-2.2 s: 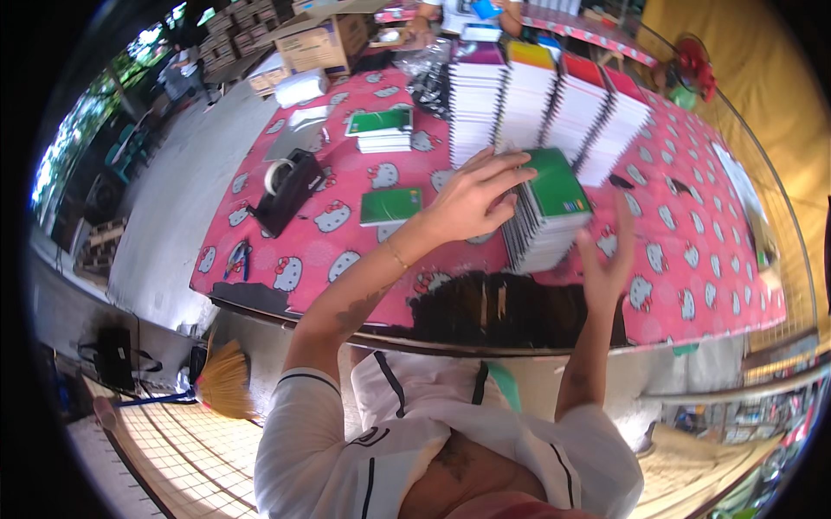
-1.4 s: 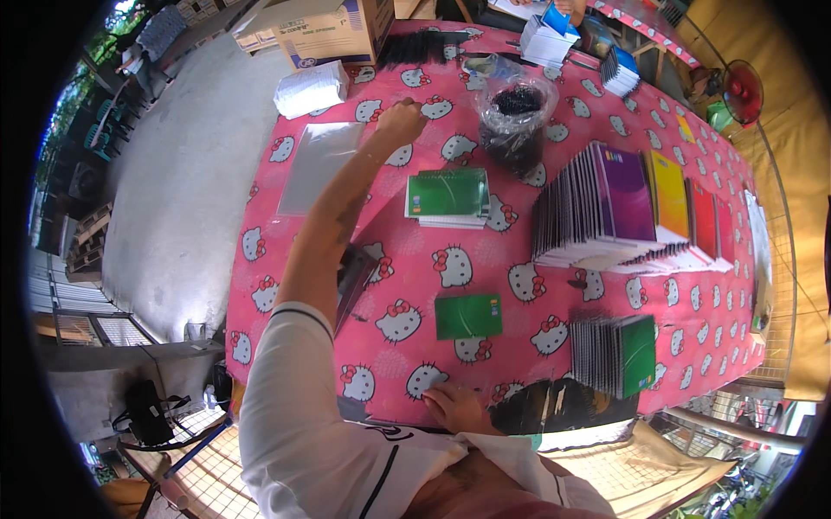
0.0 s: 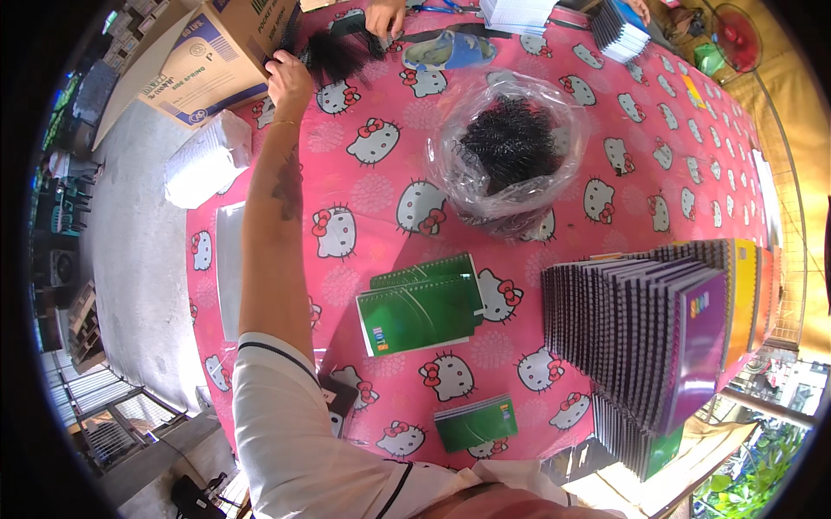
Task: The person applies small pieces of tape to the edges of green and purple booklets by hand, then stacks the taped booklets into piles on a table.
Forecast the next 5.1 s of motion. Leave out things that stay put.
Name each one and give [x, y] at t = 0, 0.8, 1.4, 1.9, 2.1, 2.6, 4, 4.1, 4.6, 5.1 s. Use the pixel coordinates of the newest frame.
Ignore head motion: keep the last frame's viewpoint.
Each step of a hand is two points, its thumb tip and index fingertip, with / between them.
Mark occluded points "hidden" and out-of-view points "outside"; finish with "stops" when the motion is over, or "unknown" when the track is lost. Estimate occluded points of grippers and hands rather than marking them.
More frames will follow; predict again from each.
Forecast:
bunch of black spiral coils: [322, 57] [294, 77] [299, 87] [288, 95] [278, 98] [282, 101] outside outside [373, 464] [379, 481]
left hand: [293, 65]/[275, 56] [283, 89]/[265, 68] [303, 107]/[278, 96] [299, 87]/[301, 91] [291, 90]/[292, 93] [288, 89]/[290, 96] [275, 509]/[286, 504] outside/[302, 515] [346, 463]/[339, 438] [389, 445]/[378, 444]
right hand: [457, 468]/[450, 458] [468, 474]/[457, 471] [464, 470]/[453, 470] [457, 473]/[448, 476] [458, 474]/[449, 478] [457, 475]/[448, 480] [450, 484]/[443, 478] [448, 484]/[442, 480] [460, 475]/[454, 475] [513, 439]/[502, 445]

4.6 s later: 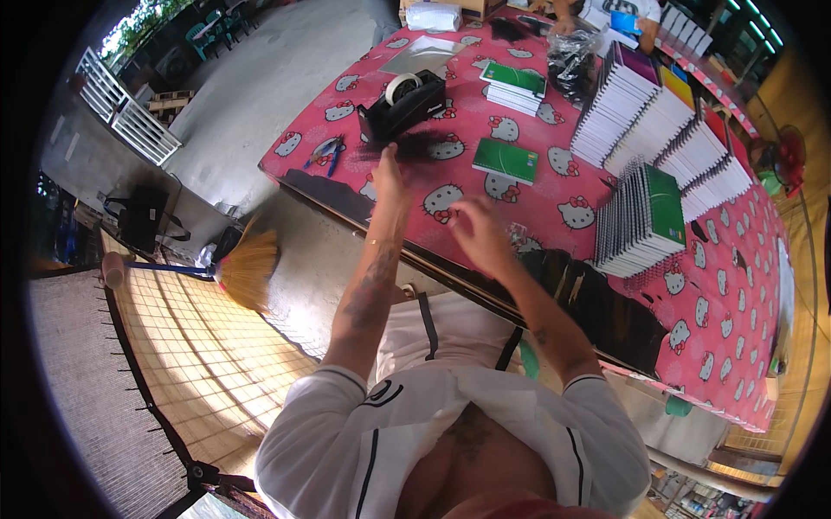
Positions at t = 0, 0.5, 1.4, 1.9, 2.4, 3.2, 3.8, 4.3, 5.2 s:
green booklet: [506, 160] [506, 160] [506, 218] [498, 230] [496, 228] [500, 239] [520, 234] [508, 226] [502, 245]
left hand: [387, 143]/[390, 147] [426, 161]/[423, 146] [476, 222]/[491, 191] [449, 215]/[451, 197] [455, 213]/[456, 198] [476, 229]/[476, 207] [498, 267]/[499, 214] [507, 274]/[508, 218] [507, 274]/[513, 222]
right hand: [457, 219]/[457, 204] [527, 189]/[520, 173] [510, 225]/[509, 214] [509, 234]/[507, 221] [510, 235]/[510, 224] [511, 241]/[513, 230] [517, 240]/[518, 228] [511, 238]/[509, 229] [495, 250]/[494, 234]

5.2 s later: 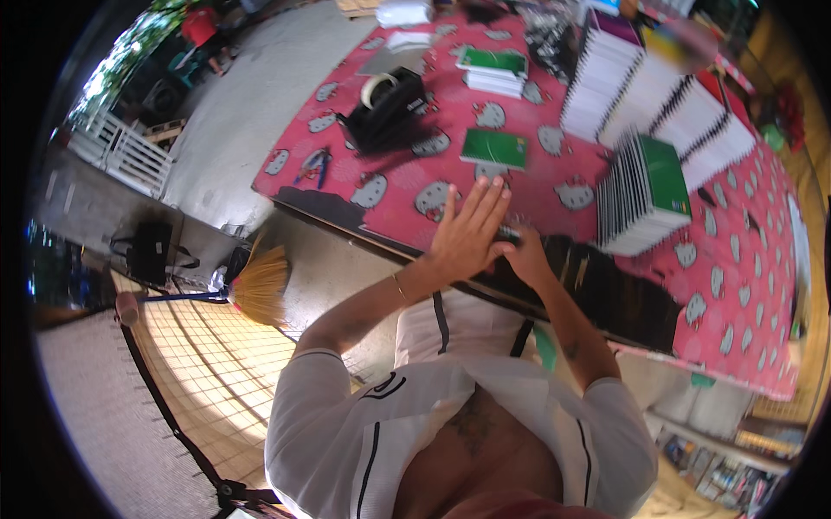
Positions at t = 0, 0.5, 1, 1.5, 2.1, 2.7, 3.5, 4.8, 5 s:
green booklet: [500, 235] [505, 235] [504, 235] [506, 232] [669, 172] stops
green booklet: [495, 148] [495, 148] [495, 148] [495, 148] [495, 148] [500, 149] [541, 223] stops
left hand: [507, 265]/[507, 210] [498, 232]/[502, 221] [495, 239]/[498, 223] [490, 235]/[497, 223] [672, 153]/[689, 124] [506, 152]/[511, 131] [519, 211]/[525, 185] [503, 223]/[511, 189] [508, 224]/[516, 194]
right hand: [493, 241]/[491, 224] [501, 239]/[500, 224] [519, 242]/[520, 232] [515, 237]/[521, 228] [673, 190]/[688, 152] [681, 255]/[692, 225] [543, 226]/[551, 204] [539, 228]/[536, 212] [540, 231]/[538, 216]

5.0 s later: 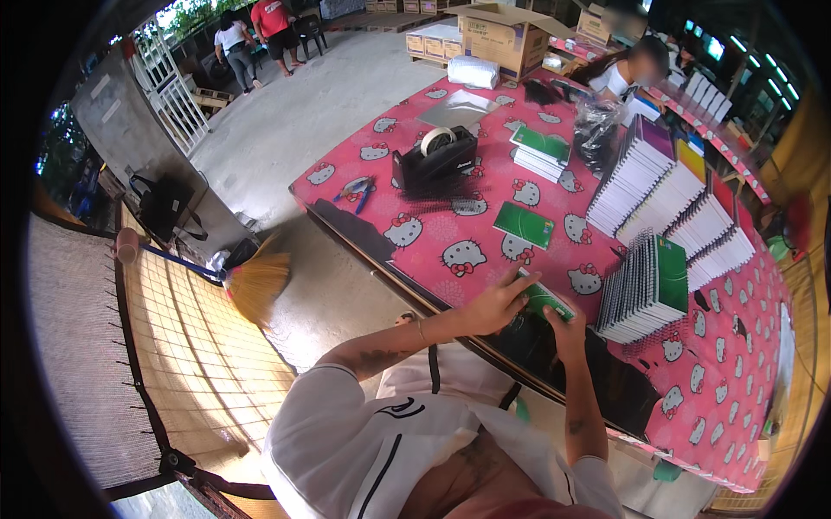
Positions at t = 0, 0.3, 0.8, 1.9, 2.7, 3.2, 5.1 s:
left hand: [522, 294]/[536, 270] [500, 262]/[503, 245] [504, 275]/[510, 267] [530, 290]/[536, 256] [526, 316]/[535, 269] [534, 320]/[541, 265] [532, 304]/[538, 294]

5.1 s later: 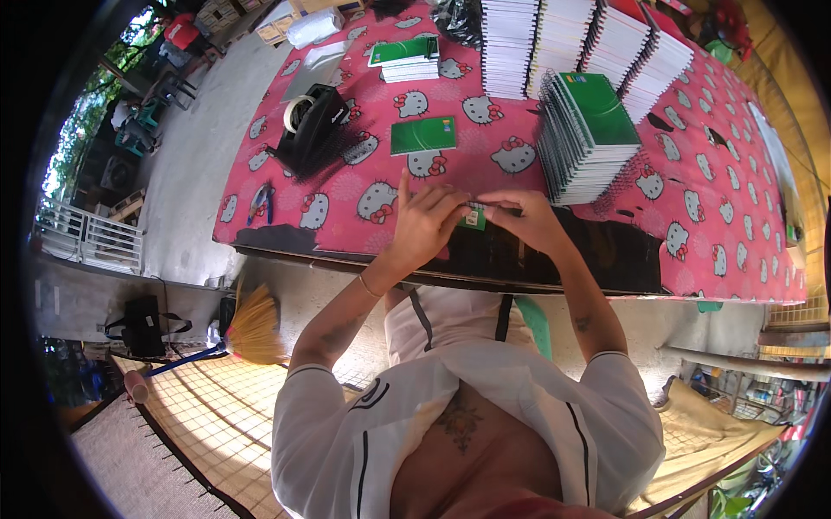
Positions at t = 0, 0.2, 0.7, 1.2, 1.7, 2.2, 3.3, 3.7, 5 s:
green booklet: [469, 215] [471, 217] [478, 164] [595, 106] stops
green booklet: [423, 135] [423, 135] [423, 135] [423, 135] [420, 136] [465, 239] [457, 206] [457, 203] [464, 207]
left hand: [464, 211]/[464, 198] [465, 210]/[465, 196] [462, 178]/[462, 164] [564, 118]/[584, 112] [439, 129]/[439, 104] [459, 279]/[457, 226] [422, 214]/[409, 179] [409, 206]/[407, 193] [428, 199]/[428, 179]
right hand: [487, 211]/[482, 198] [491, 209]/[488, 203] [503, 195]/[513, 159] [611, 148]/[627, 121] [644, 196]/[664, 169] [474, 285]/[452, 251] [467, 208]/[469, 192] [468, 206]/[464, 192] [478, 204]/[473, 194]

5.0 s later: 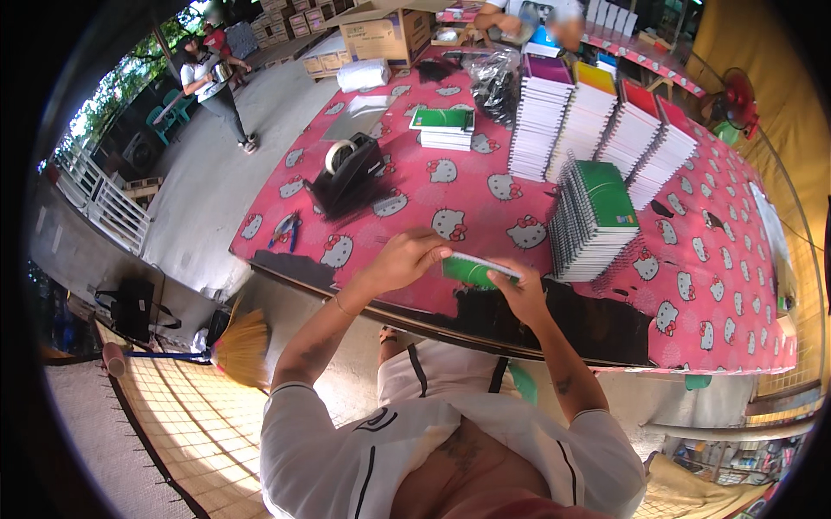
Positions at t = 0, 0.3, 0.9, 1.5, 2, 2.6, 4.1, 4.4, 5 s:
green booklet: [479, 272] [487, 264] [488, 273] [480, 274] [479, 270] [487, 276] [493, 281] [541, 201] [605, 189]
left hand: [449, 260]/[452, 243] [471, 295]/[459, 250] [485, 300]/[476, 248] [487, 303]/[480, 256] [491, 304]/[489, 255] [485, 280]/[486, 257] [487, 279]/[487, 267] [520, 216]/[521, 200] [582, 158]/[566, 139]
right hand: [492, 272]/[488, 262] [495, 267]/[494, 254] [491, 273]/[490, 264] [482, 274]/[485, 256] [479, 280]/[482, 265] [483, 281]/[483, 262] [507, 273]/[512, 268] [576, 259]/[594, 233] [641, 186]/[637, 170]

